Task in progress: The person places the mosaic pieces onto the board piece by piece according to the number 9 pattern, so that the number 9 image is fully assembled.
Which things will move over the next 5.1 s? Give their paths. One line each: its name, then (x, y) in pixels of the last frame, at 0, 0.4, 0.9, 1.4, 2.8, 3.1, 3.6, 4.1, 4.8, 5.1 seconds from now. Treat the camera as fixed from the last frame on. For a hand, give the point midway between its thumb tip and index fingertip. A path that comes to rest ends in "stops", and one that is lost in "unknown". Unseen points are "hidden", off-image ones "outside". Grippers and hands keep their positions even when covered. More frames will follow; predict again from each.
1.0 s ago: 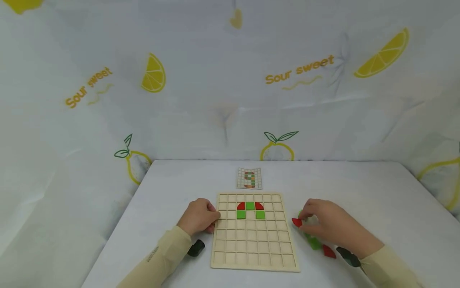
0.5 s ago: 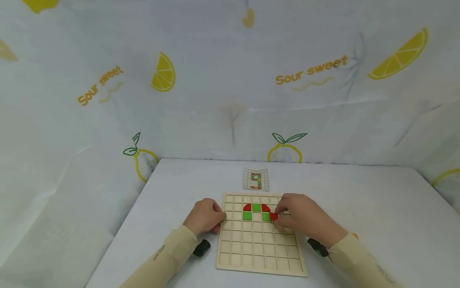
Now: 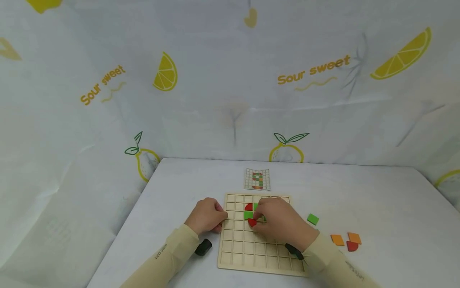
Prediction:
green square tile: (313, 219) (313, 219) (313, 219) (313, 219) (313, 219) (313, 219) (313, 219) (311, 216) (276, 212) (268, 215)
right hand: (260, 227) (257, 227) (256, 228) (257, 228) (282, 218) (316, 221) (323, 225) (320, 220) (284, 217) (277, 220)

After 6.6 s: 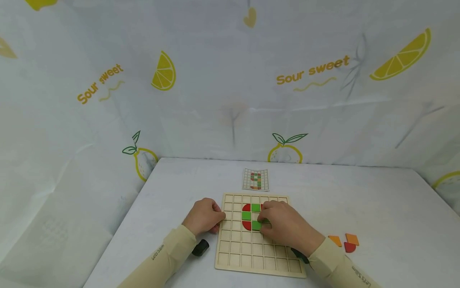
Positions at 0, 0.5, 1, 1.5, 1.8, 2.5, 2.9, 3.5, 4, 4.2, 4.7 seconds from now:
orange square tile: (352, 239) (352, 239) (352, 239) (352, 239) (352, 239) (352, 239) (352, 239) (352, 235) (317, 221) (303, 218) (277, 220)
right hand: (268, 228) (267, 228) (267, 229) (266, 229) (271, 227) (339, 234) (360, 243) (358, 240) (323, 224) (308, 223) (284, 224)

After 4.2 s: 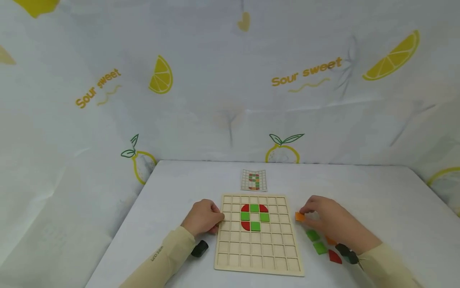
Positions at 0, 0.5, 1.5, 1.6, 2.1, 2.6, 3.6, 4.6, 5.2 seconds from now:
orange square tile: (300, 217) (275, 219) (266, 226) stops
green square tile: (313, 235) (313, 235) (313, 235) (313, 235) (313, 235) (313, 235) (313, 235) (308, 232) (292, 224)
right hand: (306, 222) (282, 224) (274, 229) (274, 229) (273, 230) (273, 229) (315, 231) (316, 235) (300, 229)

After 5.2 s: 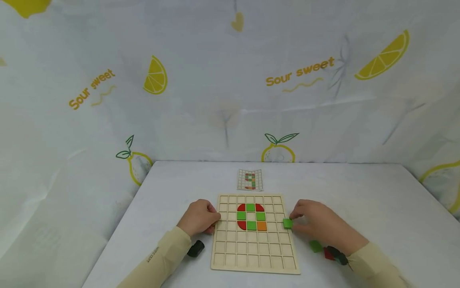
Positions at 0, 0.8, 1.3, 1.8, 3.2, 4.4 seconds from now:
green square tile: (288, 223) (264, 235) stops
green square tile: (316, 246) hidden hidden hidden (316, 244) (294, 234)
right hand: (296, 228) (273, 239) (272, 240) (271, 240) (319, 248) (301, 240)

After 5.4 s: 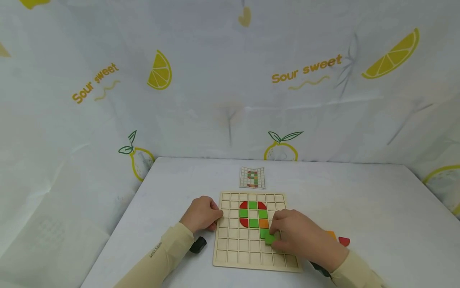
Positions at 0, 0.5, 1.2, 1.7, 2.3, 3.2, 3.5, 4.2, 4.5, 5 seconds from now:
right hand: (277, 245) (272, 249) (272, 250) (272, 250) (278, 244) (351, 250) (352, 247) (349, 246) (349, 245) (344, 245)

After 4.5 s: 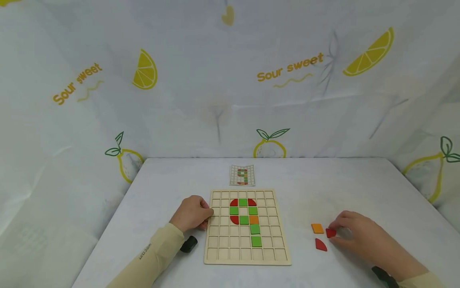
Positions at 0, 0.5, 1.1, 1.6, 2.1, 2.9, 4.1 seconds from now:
red quarter-circle tile: (331, 233) (327, 232) (293, 230) (266, 240) (258, 251) stops
right hand: (337, 238) (332, 238) (298, 237) (270, 246) (265, 256) (262, 258) (328, 230)

